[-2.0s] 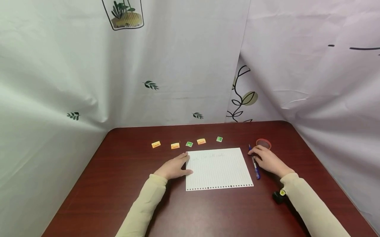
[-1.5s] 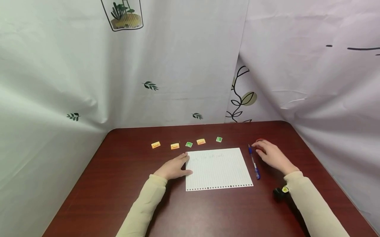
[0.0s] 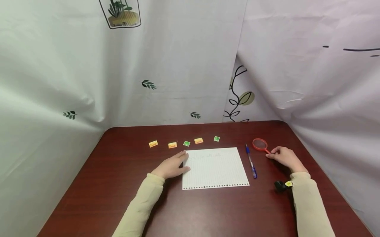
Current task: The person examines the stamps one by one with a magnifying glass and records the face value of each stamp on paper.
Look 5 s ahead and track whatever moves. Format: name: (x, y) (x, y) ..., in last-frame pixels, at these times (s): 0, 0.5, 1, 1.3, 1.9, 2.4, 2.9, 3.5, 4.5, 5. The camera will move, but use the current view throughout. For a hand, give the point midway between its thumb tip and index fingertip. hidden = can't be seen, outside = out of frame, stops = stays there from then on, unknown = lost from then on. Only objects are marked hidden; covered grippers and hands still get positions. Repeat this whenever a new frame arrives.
red magnifying glass: (264, 147) (265, 147) (263, 138) (261, 130) (242, 129) (230, 132) (225, 137) (223, 141) (223, 141) (228, 135)
left hand: (185, 163) (185, 156) (196, 148) (203, 145) (209, 144) stops
right hand: (270, 157) (270, 157) (269, 147) (267, 138) (248, 136) (235, 139) (230, 144) (229, 147) (228, 148) (233, 142)

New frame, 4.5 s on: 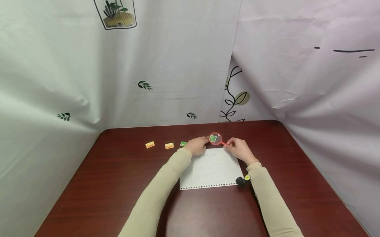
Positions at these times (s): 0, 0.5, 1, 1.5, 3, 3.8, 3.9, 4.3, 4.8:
red magnifying glass: (219, 141) (224, 134) (239, 132) (257, 138) (264, 147) stops
left hand: (206, 144) (206, 144) (206, 144) (206, 144) (206, 144) (206, 145) (206, 146) (201, 148) (184, 159)
right hand: (225, 148) (229, 142) (244, 140) (262, 146) (268, 157) (270, 153) (269, 152) (263, 152) (256, 154)

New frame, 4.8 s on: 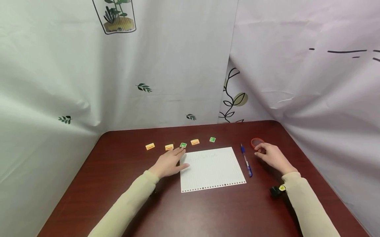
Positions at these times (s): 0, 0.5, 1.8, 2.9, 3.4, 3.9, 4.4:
blue ballpoint pen: (246, 161) (246, 161) (235, 160) (225, 149) (229, 138) (239, 135) (243, 138)
left hand: (184, 160) (180, 167) stops
right hand: (254, 154) (249, 153) (236, 153) (236, 155) (236, 150) stops

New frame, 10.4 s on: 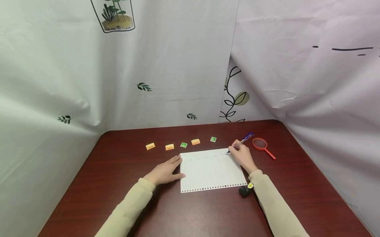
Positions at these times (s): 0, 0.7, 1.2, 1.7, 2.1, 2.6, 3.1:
blue ballpoint pen: (240, 144) (239, 144) (239, 144) (239, 144) (243, 143) (249, 151) hidden
right hand: (230, 149) (230, 149) (228, 150) (229, 150) (230, 146) (237, 148) unknown

